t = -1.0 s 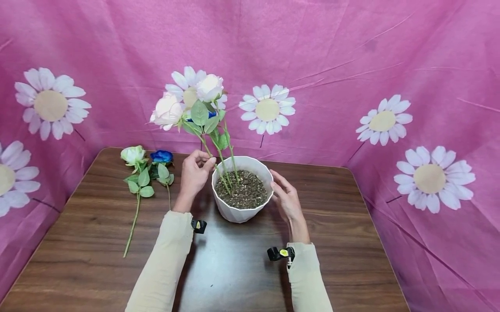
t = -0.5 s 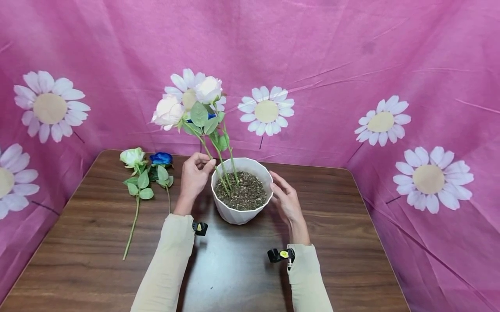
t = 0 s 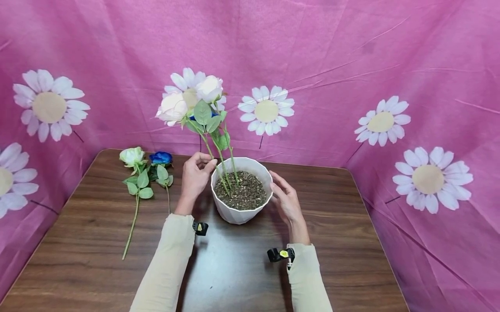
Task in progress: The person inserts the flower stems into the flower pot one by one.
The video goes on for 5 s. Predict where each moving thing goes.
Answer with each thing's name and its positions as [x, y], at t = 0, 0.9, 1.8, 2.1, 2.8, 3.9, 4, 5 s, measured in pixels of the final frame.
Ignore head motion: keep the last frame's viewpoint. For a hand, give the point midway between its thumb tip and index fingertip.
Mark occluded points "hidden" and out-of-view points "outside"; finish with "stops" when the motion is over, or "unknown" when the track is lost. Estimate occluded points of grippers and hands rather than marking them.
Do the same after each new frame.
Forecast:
blue rose with dark leaves: [166, 184] [166, 184] [166, 184] [166, 184] [164, 187] [164, 189] [165, 188] [152, 181]
left hand: [217, 160] [190, 172] [166, 190] [170, 195] [174, 198] [177, 189] [177, 188] [172, 178]

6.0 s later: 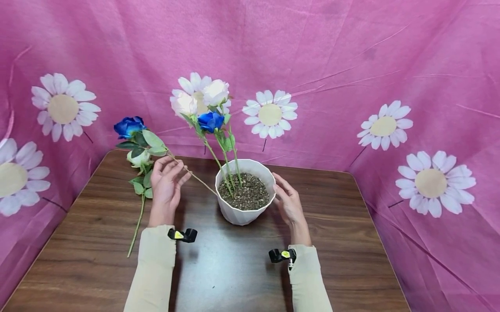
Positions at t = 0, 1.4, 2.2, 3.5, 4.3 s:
blue rose with dark leaves: [166, 152] [224, 131] [262, 144] [261, 151] [264, 157]
left hand: [180, 161] [230, 149] [261, 157] [262, 165] [262, 169]

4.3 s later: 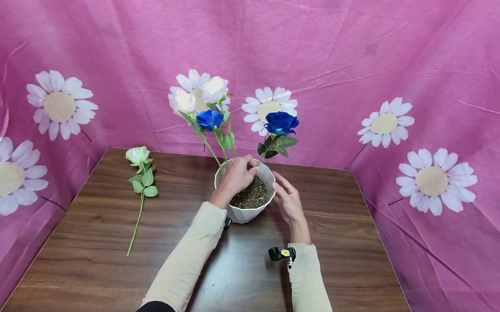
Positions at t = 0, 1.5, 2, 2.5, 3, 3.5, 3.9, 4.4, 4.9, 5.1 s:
left hand: [262, 167] [200, 170] [166, 179] [146, 190] [142, 198] [141, 199] [142, 201] [145, 199] [150, 208] [152, 207]

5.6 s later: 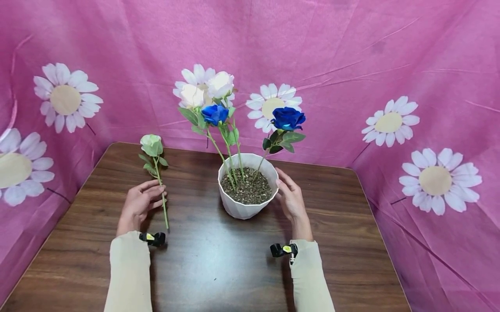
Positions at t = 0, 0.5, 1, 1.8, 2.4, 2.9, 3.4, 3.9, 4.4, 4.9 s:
pale green rose: [159, 175] [156, 158] [161, 137] [210, 130] [240, 127] [255, 133] [258, 134] stops
left hand: [164, 185] [171, 167] [186, 149] [221, 147] [244, 151] [253, 155] [255, 154] [257, 156] [255, 162] [255, 163]

